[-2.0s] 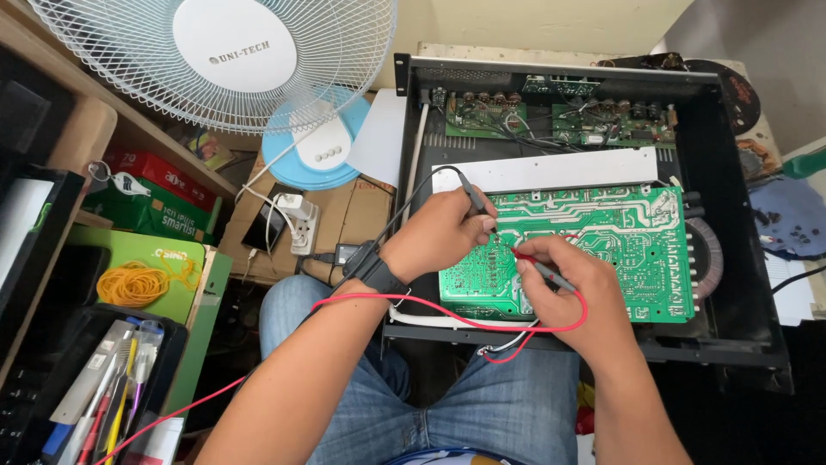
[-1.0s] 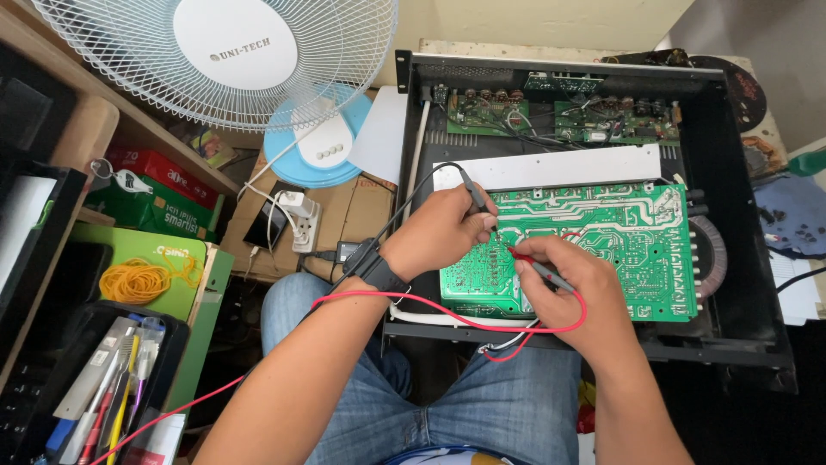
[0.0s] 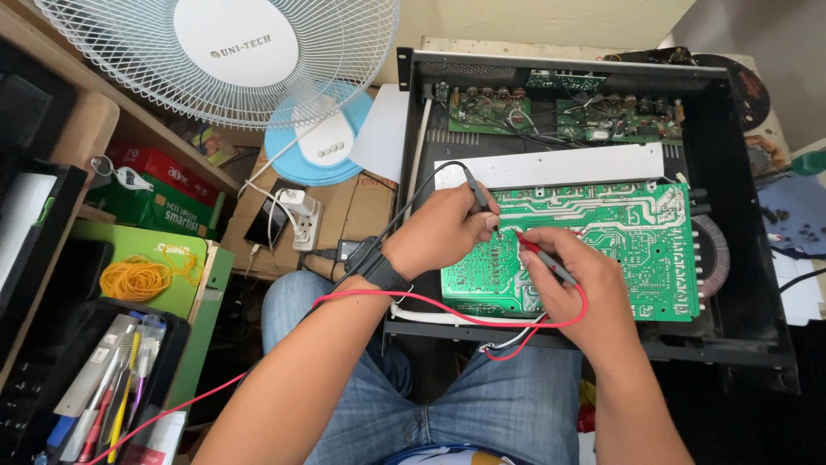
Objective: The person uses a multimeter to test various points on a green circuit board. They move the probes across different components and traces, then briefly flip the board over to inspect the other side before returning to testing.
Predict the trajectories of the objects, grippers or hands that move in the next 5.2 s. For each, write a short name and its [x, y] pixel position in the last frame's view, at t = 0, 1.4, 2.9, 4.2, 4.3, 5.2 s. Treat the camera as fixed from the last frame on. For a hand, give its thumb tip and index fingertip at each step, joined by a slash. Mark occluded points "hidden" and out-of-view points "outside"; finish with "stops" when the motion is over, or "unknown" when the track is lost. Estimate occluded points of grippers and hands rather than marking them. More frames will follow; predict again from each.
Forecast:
right hand: [528, 256]/[522, 241] [523, 264]/[516, 252] [516, 256]/[511, 239] [523, 272]/[517, 261] stops

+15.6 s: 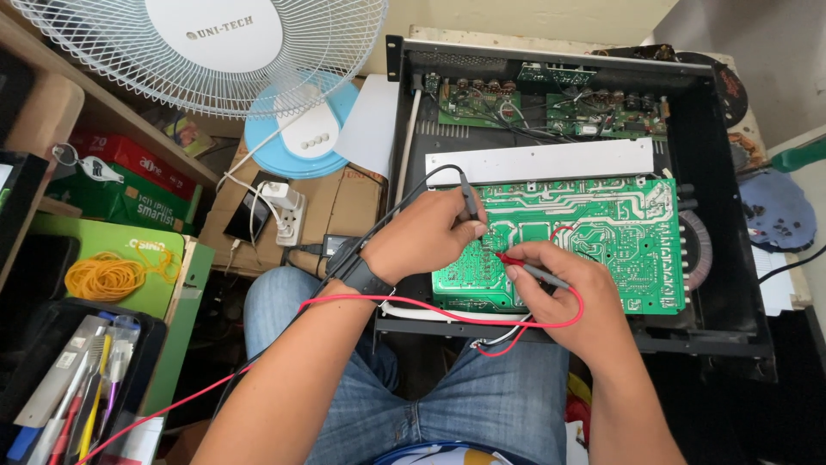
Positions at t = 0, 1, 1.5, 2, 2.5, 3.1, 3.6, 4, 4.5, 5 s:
multimeter probe with black lead: [470, 201] [465, 200] [466, 202] [466, 204] [468, 213] [468, 214] [465, 216] [465, 225] stops
left hand: [478, 221]/[481, 221] [473, 220]/[475, 222] [472, 222]/[476, 223] [473, 226]/[474, 227] [472, 234]/[473, 236] [474, 236]/[472, 243] [467, 238]/[473, 244] [469, 246]/[470, 257] [466, 247]/[445, 259] [469, 249]/[462, 263]

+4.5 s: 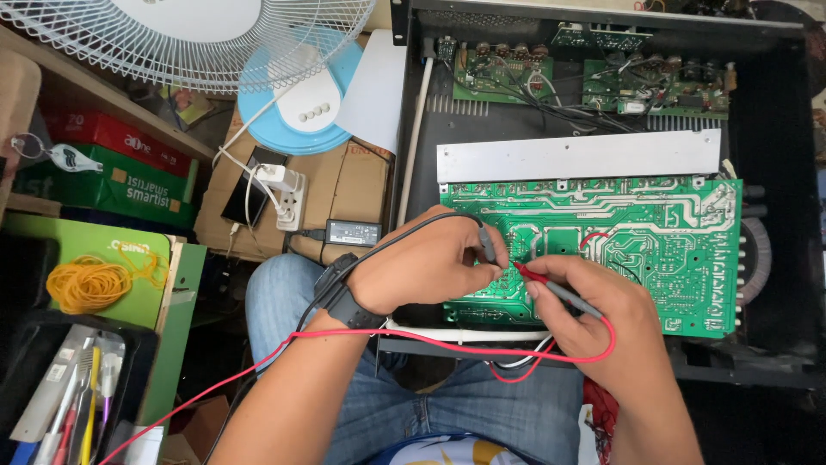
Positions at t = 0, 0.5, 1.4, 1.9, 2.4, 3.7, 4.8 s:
multimeter probe with black lead: [487, 244] [488, 243] [487, 284] stops
left hand: [485, 266]/[461, 278] [489, 268]/[480, 282] [502, 294]/[508, 284] [491, 297]/[503, 287] stops

